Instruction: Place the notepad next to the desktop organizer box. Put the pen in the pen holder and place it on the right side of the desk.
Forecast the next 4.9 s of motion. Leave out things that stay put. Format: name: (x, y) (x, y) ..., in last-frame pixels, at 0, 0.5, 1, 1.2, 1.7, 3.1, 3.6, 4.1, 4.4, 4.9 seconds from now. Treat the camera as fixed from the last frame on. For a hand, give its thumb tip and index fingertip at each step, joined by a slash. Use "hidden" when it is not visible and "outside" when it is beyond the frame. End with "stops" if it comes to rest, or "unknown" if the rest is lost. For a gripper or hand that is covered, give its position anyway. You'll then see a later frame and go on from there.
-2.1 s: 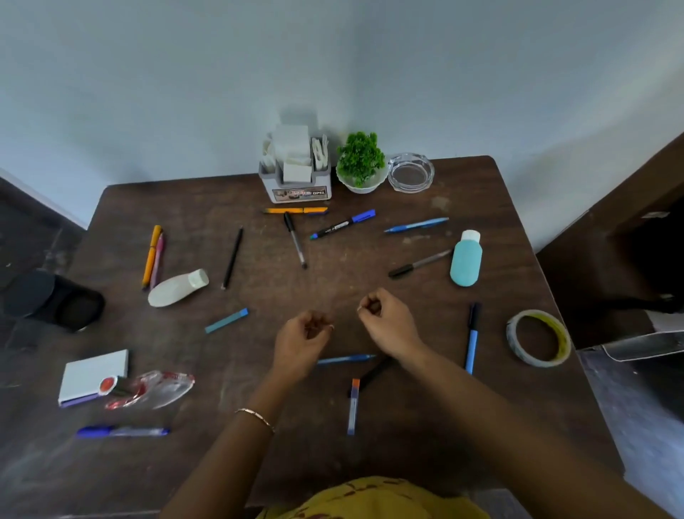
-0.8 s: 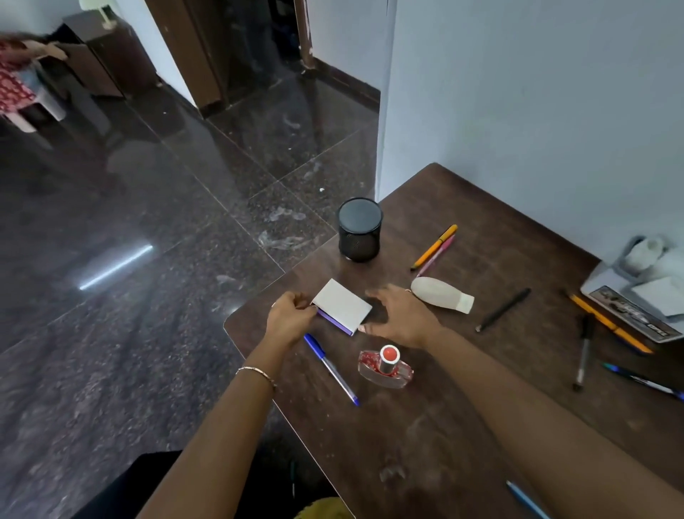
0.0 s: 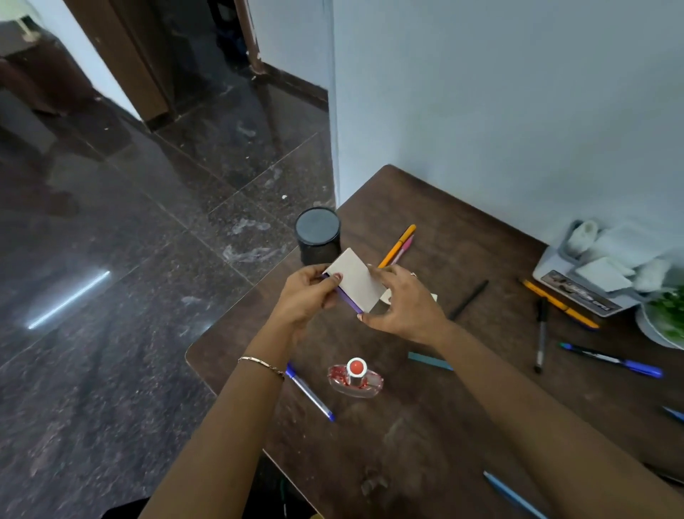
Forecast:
white notepad with purple spine: (356, 280) (515, 277) outside outside outside outside outside stops
left hand: (339, 278)/(337, 272) (508, 274)/(494, 262) outside outside outside (651, 403)/(660, 402) (631, 409)/(639, 408) (487, 373)/(499, 367) (355, 272)/(357, 267) (334, 246)/(321, 198)
right hand: (358, 315)/(371, 263) (505, 321)/(546, 261) outside outside outside outside outside (499, 376)/(490, 362) (414, 319)/(409, 302) (353, 277)/(352, 269)

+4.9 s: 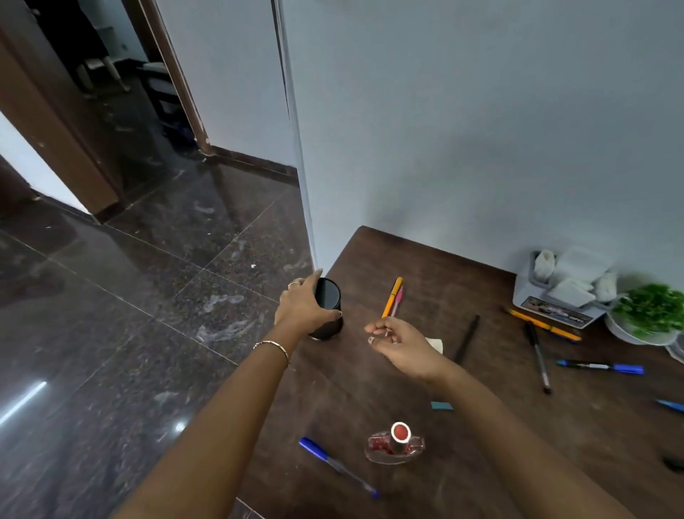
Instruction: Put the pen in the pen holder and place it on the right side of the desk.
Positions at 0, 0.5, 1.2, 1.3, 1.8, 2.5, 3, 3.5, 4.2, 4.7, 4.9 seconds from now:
black mesh pen holder: (326, 307) (396, 289) (597, 432) (599, 440) (604, 445) stops
orange pen: (391, 299) (391, 299) (391, 299) (391, 299) (391, 299) (391, 299) (390, 304) (383, 290) (543, 311) (611, 409) (608, 416)
pink pen: (398, 302) (398, 302) (398, 302) (398, 302) (398, 302) (398, 302) (398, 302) (403, 303) (589, 330) (657, 418) (628, 421)
left hand: (341, 312)/(317, 269) (374, 270)/(388, 283) (567, 407)/(590, 427) (579, 421)/(591, 436) (585, 422)/(588, 431) (397, 301)/(402, 296) (396, 301)/(384, 288) (380, 299)/(376, 284) (541, 301)/(548, 267) (623, 396)/(629, 364) (624, 408)/(636, 377)
right hand: (369, 340)/(365, 333) (404, 333)/(448, 291) (591, 463)/(613, 408) (592, 468)/(621, 417) (615, 466)/(635, 416) (438, 324)/(426, 312) (389, 314)/(410, 298) (397, 306)/(408, 291) (603, 319)/(624, 285) (671, 415)/outside (644, 423)/(654, 390)

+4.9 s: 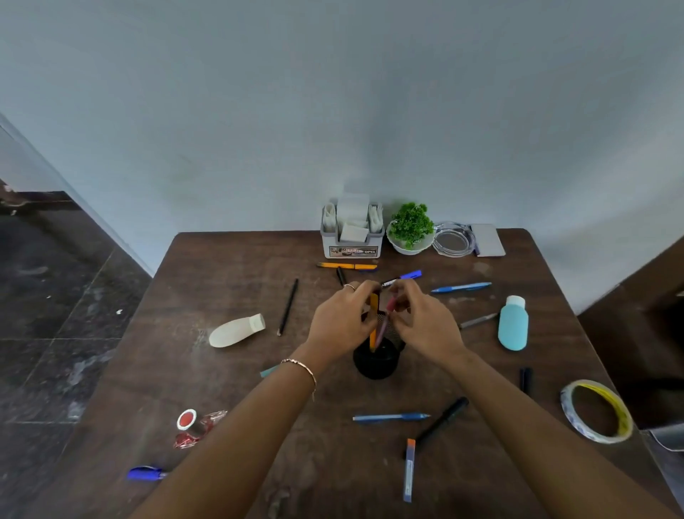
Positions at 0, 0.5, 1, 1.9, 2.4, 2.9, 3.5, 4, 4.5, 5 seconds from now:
pink pen: (386, 319) (381, 335) stops
black pencil: (287, 307) (287, 307) (293, 308) (319, 282) (343, 302) (355, 322) (360, 320) stops
clear pen with black cap: (342, 277) (342, 277) (346, 291) (380, 267) (413, 302) (400, 321) stops
black marker with blue cap: (400, 279) (400, 279) (400, 279) (400, 279) (400, 279) (400, 279) (400, 279) (400, 279) (392, 283) (437, 255)
left hand: (374, 312)/(378, 284) (334, 294)/(330, 275) (302, 303)/(286, 296) (323, 273)/(319, 272) (351, 303)/(324, 258) (356, 322)/(353, 299) (357, 282)/(350, 275) (357, 274)/(363, 256) (353, 273)/(356, 266) (327, 251)/(311, 237)
right hand: (390, 316)/(391, 289) (379, 298)/(378, 291) (351, 288)/(347, 286) (375, 271)/(375, 261) (407, 302)/(419, 256) (400, 325)/(399, 297) (400, 290)/(394, 282) (414, 289)/(412, 273) (414, 283)/(415, 278) (453, 242)/(450, 245)

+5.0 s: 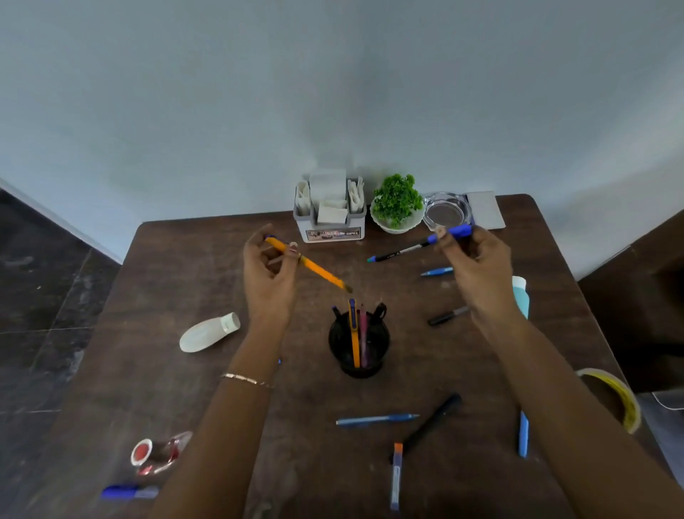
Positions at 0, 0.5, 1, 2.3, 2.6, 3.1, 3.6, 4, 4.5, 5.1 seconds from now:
orange pen: (309, 264) (332, 336) (344, 336) (353, 358) stops
black marker with blue cap: (421, 244) (397, 323) (384, 331) (382, 325) stops
light blue pen: (438, 272) (438, 272) (438, 272) (462, 266) (459, 244) (377, 283) (331, 347) (340, 343) hidden hidden
clear pen with black cap: (450, 315) (450, 315) (450, 315) (448, 311) (447, 286) (474, 274) (395, 325) (377, 337) hidden hidden
left hand: (292, 245)/(273, 229) (327, 321)/(321, 287) (336, 322)/(340, 291) (428, 274)/(422, 268) (424, 251)/(420, 248) (354, 255)/(355, 248) (311, 311)/(311, 314) (326, 321)/(328, 313) (265, 316)/(265, 309) (98, 453)/(78, 472)
right hand: (440, 228)/(436, 232) (399, 305)/(405, 311) (387, 324)/(384, 289) (466, 324)/(459, 297) (467, 302)/(461, 284) (466, 282)/(507, 233) (401, 333)/(402, 280) (387, 338)/(376, 314) (320, 345)/(310, 320) (253, 378)/(244, 358)

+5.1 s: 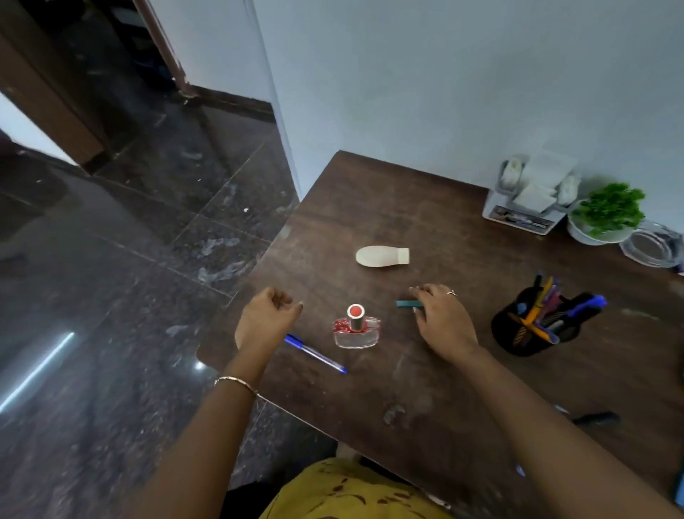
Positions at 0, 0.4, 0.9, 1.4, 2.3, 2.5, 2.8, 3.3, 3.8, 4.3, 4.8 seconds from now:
clear pen with blue cap: (315, 353) (309, 358) (314, 259) (515, 245) (534, 289) stops
teal pencil lead case: (409, 304) (409, 304) (452, 269) (610, 294) hidden hidden hidden hidden hidden hidden hidden
light blue pen: (520, 392) (520, 392) (520, 392) (520, 392) (520, 392) (520, 392) (520, 392) (534, 395) (552, 356) (541, 255) (540, 269)
lead case with orange cap: (523, 445) (523, 445) (523, 445) (523, 445) (523, 445) (523, 445) (523, 445) (525, 444) (584, 413) (593, 327) (569, 317)
left hand: (302, 301)/(289, 306) (305, 330)/(285, 347) (312, 231)/(303, 239) (519, 221)/(509, 196) (545, 292)/(561, 266) (558, 295)/(570, 263) (588, 370)/(581, 364) (523, 391)/(528, 381) (546, 378)/(547, 361) (536, 263)/(543, 193) (535, 279)/(563, 223)
right hand: (419, 306)/(413, 288) (419, 305)/(418, 303) (455, 273)/(457, 269) (618, 296)/(618, 294) (576, 338)/(579, 331) (584, 335)/(584, 332) (617, 396)/(620, 395) (532, 444)/(556, 449) (586, 427)/(605, 404) (627, 331)/(630, 309) (582, 324)/(588, 309)

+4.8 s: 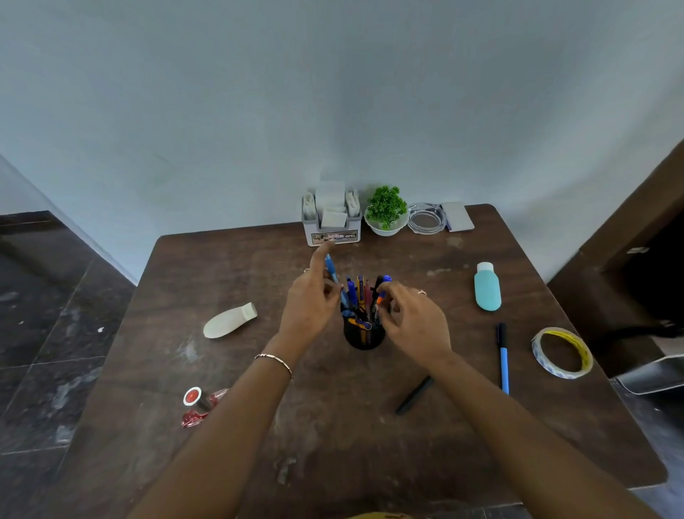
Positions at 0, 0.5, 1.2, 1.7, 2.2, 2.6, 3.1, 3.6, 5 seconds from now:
light blue pen: (335, 278) (343, 287) (351, 298) stops
black marker pen: (415, 394) (415, 394) (415, 394) (415, 394) (445, 365) (448, 356) (415, 294) (350, 283) hidden
blue marker with black cap: (503, 357) (503, 357) (503, 357) (503, 357) (507, 350) (504, 355) (449, 277) (395, 284) (380, 311)
left hand: (338, 287)/(329, 238) (343, 291)/(339, 247) (348, 287)/(353, 267) (427, 312)/(430, 284) (438, 378)/(430, 359) (447, 357)/(444, 330) (395, 285)/(383, 240) (342, 278)/(327, 246) (325, 311)/(322, 289)
right hand: (380, 306)/(380, 292) (386, 317)/(386, 310) (385, 317)/(387, 314) (462, 360)/(467, 353) (503, 375)/(513, 365) (499, 359)/(510, 336) (452, 280)/(445, 268) (392, 294)/(407, 232) (406, 317)/(411, 285)

